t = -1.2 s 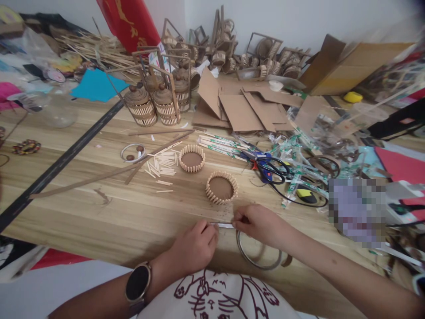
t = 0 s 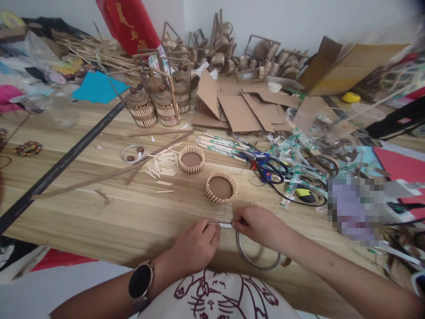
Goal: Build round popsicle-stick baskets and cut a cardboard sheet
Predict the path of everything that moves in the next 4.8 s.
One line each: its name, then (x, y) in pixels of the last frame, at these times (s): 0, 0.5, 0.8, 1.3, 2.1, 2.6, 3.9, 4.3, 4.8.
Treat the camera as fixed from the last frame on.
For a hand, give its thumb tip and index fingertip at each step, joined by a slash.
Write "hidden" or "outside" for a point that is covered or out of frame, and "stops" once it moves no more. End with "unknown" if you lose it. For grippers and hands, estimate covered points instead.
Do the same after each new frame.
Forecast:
thin roll of white double-sided tape: (258, 245) (257, 244) (256, 244) (271, 242) (277, 248) (276, 249) (268, 250) (271, 251) (288, 255)
narrow cardboard strip with white tape: (227, 224) (226, 224) (230, 224) (240, 226) (243, 226) (243, 226) (244, 228) (244, 227) (247, 228)
left hand: (213, 238)/(218, 229) (217, 238)/(218, 235) (227, 239)/(225, 237) (225, 240)/(223, 239) (226, 240)/(228, 233) (228, 240)/(233, 229) (236, 243)/(234, 241) stops
right hand: (237, 222)/(239, 231) (236, 221)/(237, 227) (236, 221)/(238, 231) (248, 224)/(258, 233) (254, 227)/(260, 235) (255, 225)/(255, 232) (248, 225)/(254, 237) (251, 228)/(255, 232) (265, 235)/(271, 239)

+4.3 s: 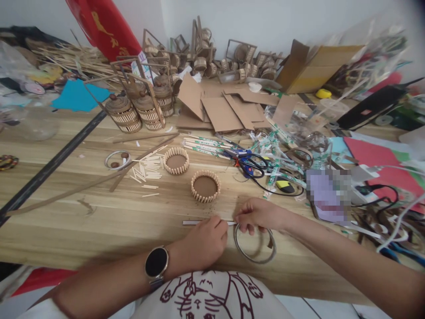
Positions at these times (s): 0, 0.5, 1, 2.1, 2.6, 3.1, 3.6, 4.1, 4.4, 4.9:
thin roll of white double-sided tape: (255, 242) (269, 243) (267, 250) (251, 245) (256, 248) (267, 246) (272, 247) (271, 248) (264, 245) (267, 247)
narrow cardboard strip with white tape: (230, 222) (233, 223) (229, 225) (204, 223) (208, 224) (210, 224) (210, 224) (210, 224) (203, 221) (206, 220)
left hand: (223, 239)/(221, 237) (222, 239)/(220, 238) (217, 240)/(215, 238) (223, 242)/(223, 237) (222, 242)/(222, 238) (221, 241)/(222, 239) (224, 240)/(226, 235) (224, 240)/(224, 237) (224, 239)/(223, 236) (231, 242)/(230, 237)
right hand: (236, 222)/(241, 226) (248, 228)/(254, 230) (245, 230)/(248, 233) (233, 226)/(233, 233) (235, 225)/(239, 230) (246, 229)/(258, 234) (250, 226)/(254, 234) (251, 226)/(252, 231) (245, 224)/(245, 231) (248, 226)/(246, 232)

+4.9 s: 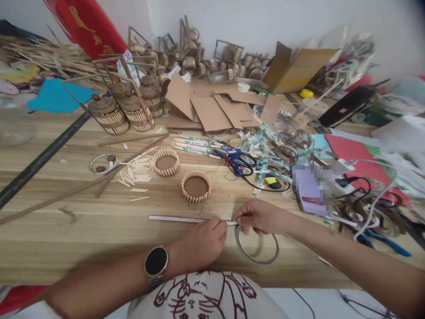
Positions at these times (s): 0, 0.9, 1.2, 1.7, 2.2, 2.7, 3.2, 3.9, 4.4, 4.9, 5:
thin roll of white double-sided tape: (257, 243) (271, 245) (271, 245) (270, 239) (252, 226) (247, 231) (236, 214) (231, 195) stops
narrow cardboard strip with white tape: (198, 221) (198, 221) (198, 220) (192, 221) (183, 218) (180, 210) (170, 201) (138, 217) (208, 217) (215, 174) (213, 179)
left hand: (223, 240)/(222, 236) (226, 236)/(227, 231) (226, 236)/(226, 232) (220, 232)/(220, 233) (233, 226)/(233, 233) (224, 225)/(225, 234) (214, 212)/(217, 225) (199, 192)/(205, 199) (207, 214)/(217, 202) (212, 203)/(220, 184) (213, 198)/(219, 183)
right hand: (239, 223)/(237, 230) (250, 229)/(255, 234) (251, 229)/(259, 235) (249, 224)/(254, 229) (241, 223)/(243, 229) (241, 229)/(230, 229) (231, 225)/(221, 211) (224, 206)/(224, 205) (213, 217)/(214, 221) (222, 204)/(224, 209) (216, 207)/(218, 210)

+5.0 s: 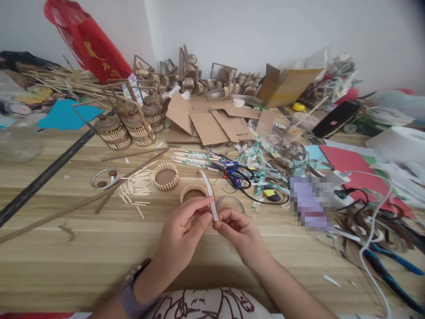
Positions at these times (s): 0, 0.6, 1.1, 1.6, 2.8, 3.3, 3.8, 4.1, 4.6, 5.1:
narrow cardboard strip with white tape: (211, 194) (197, 172) (191, 175) (186, 176) (191, 182) (191, 183) (189, 189) (188, 189) (189, 189) (193, 190)
black-handled scissors: (236, 175) (236, 176) (239, 196) (214, 224) (213, 226) (211, 227) (209, 229) (210, 228) stops
left hand: (210, 214)/(216, 198) (202, 202)/(202, 186) (200, 201)/(196, 179) (197, 201)/(190, 179) (198, 205)/(193, 181) (198, 207)/(193, 183) (194, 198)/(193, 208) (194, 198)/(193, 208) (195, 198)/(195, 208) (200, 202)/(198, 214)
right hand: (214, 222)/(216, 226) (241, 180)/(234, 176) (232, 195)/(230, 177) (207, 241)/(205, 215) (203, 242)/(203, 223) (202, 233)/(203, 223) (197, 238)/(203, 226) (198, 239)/(203, 226) (198, 238)/(205, 228) (199, 239)/(206, 230)

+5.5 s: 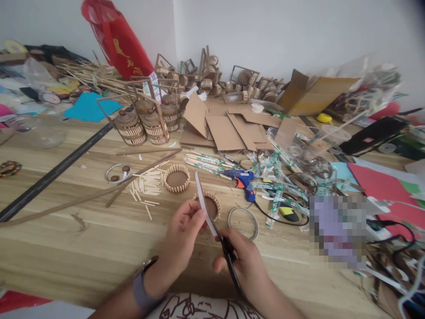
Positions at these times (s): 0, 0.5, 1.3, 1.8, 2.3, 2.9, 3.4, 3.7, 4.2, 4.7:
narrow cardboard strip with white tape: (203, 204) (202, 196) (202, 195) (207, 200) (200, 200) (202, 199) (205, 198) (205, 198) (206, 206) (207, 211)
left hand: (205, 208)/(204, 217) (211, 211)/(206, 222) (211, 213)/(208, 225) (215, 217)/(212, 227) (206, 209)/(204, 218) (208, 212)/(205, 220) (212, 214)/(209, 223) (214, 214)/(209, 223) (215, 213)/(210, 221) (216, 214)/(208, 226)
right hand: (206, 255)/(215, 243) (204, 258)/(216, 239) (205, 255)/(217, 240) (208, 253)/(219, 241) (207, 262)/(217, 241) (205, 255)/(218, 240) (205, 256)/(217, 239) (204, 255)/(216, 238) (202, 254)/(215, 237) (215, 248)/(214, 246)

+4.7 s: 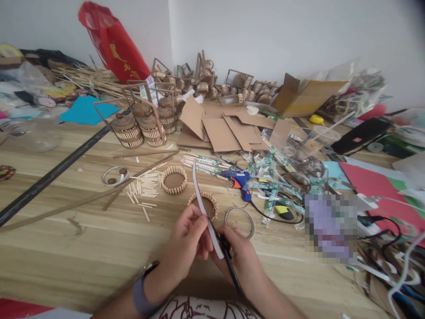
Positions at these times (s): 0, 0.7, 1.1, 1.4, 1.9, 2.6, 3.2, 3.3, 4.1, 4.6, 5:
narrow cardboard strip with white tape: (203, 211) (201, 213) (201, 214) (200, 212) (201, 214) (204, 216) (205, 217) (205, 217) (209, 222) (208, 224) (210, 230)
left hand: (212, 213)/(205, 225) (205, 212)/(198, 225) (205, 214)/(199, 227) (205, 216)/(200, 228) (206, 215)/(200, 229) (208, 217)/(202, 229) (211, 217)/(203, 231) (211, 218)/(203, 232) (214, 224)/(206, 236) (203, 216)/(200, 232) (205, 220)/(200, 235)
right hand: (212, 248)/(211, 246) (215, 253)/(209, 248) (215, 253)/(207, 248) (215, 252)/(209, 253) (215, 249)/(210, 254) (211, 255)/(206, 249) (213, 249)/(211, 254) (214, 248)/(211, 255) (209, 248)/(210, 254) (212, 253)/(213, 260) (209, 253)/(210, 254)

